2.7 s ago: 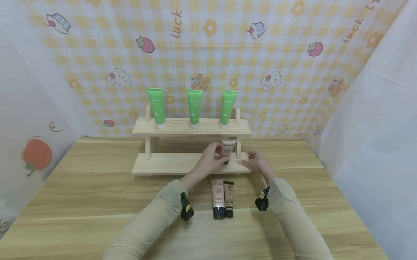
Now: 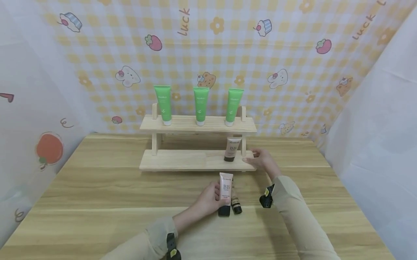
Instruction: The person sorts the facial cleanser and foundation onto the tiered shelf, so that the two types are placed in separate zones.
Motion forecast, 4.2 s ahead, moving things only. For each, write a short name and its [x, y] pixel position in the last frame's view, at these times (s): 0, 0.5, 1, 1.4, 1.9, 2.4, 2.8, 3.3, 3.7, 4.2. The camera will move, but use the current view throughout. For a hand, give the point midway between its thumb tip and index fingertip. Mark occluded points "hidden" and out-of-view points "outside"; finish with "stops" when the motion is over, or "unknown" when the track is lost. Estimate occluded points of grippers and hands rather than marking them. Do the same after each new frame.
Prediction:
pink BB cream tube with black cap: [225, 194] [217, 180] [210, 165] [204, 152] [201, 147] stops
left hand: [223, 196] [216, 182] [208, 168] [201, 155] [200, 149] [199, 151] [194, 152] [197, 169] [210, 182] [223, 184]

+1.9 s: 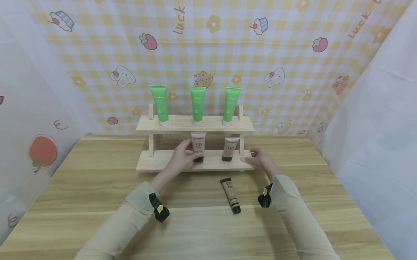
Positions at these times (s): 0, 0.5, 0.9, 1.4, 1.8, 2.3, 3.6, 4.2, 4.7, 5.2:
slim tan foundation tube: [231, 195] [231, 195] [231, 195] [231, 195] [231, 195] [231, 196] [234, 195] [228, 190] [200, 181] [184, 171]
left hand: [197, 149] [196, 151] [191, 152] [195, 169] [208, 182] [222, 184] [235, 196] [225, 187] [197, 178] [181, 169]

